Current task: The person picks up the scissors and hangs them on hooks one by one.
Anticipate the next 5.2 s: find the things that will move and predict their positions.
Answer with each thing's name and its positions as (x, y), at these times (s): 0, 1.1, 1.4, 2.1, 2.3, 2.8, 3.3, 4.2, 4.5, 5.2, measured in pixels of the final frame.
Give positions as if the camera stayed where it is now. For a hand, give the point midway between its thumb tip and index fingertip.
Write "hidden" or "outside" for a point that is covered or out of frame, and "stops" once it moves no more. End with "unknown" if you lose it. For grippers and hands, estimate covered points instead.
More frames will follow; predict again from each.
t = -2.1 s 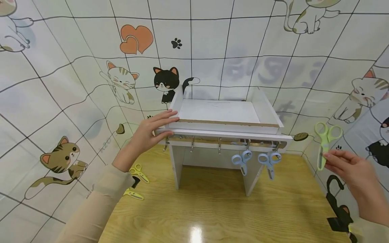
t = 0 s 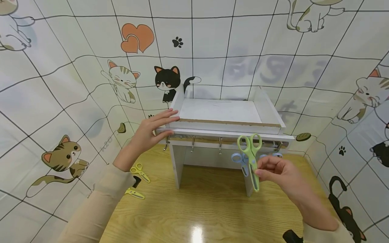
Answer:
green scissors: (252, 159) (212, 167) (213, 166) (217, 164) (217, 164) (217, 160) stops
left hand: (179, 125) (178, 126) (178, 126) (178, 126) (178, 125) (178, 125) (178, 125) (178, 126) (178, 125) (148, 123)
right hand: (259, 171) (217, 177) (217, 178) (224, 181) (226, 183) (237, 183) (268, 156) (276, 133) stops

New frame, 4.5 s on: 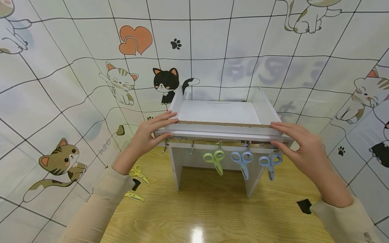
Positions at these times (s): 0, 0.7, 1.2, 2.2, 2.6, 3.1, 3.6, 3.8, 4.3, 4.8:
yellow scissors: (140, 175) (140, 175) (140, 175) (140, 175) (140, 175) (141, 174) (141, 174) (144, 172) (145, 153) (135, 137)
left hand: (177, 127) (147, 125) (133, 148) (138, 179) (141, 179) (143, 183) (142, 183) (145, 181) (149, 159) (141, 146)

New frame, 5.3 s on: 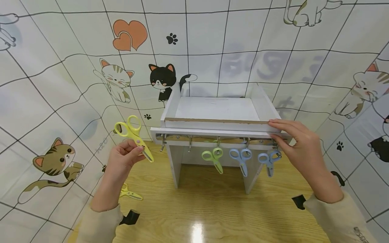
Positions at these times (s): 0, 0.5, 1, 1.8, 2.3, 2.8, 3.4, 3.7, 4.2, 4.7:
yellow scissors: (135, 137) (171, 157) (186, 162) (186, 164) (189, 157) stops
left hand: (144, 148) (174, 168) (189, 172) (188, 175) (179, 181) (151, 182) (125, 192) (125, 194) (132, 192) (134, 193)

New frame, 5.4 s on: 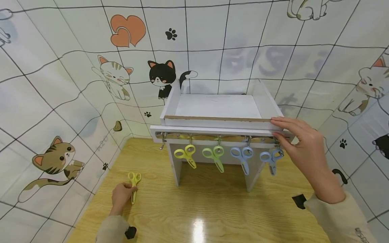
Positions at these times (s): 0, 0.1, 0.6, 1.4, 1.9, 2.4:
yellow scissors: (134, 186) (135, 185) (135, 166) (147, 154) (158, 161) hidden
left hand: (136, 189) (137, 187) (139, 168) (152, 159) (163, 165) unknown

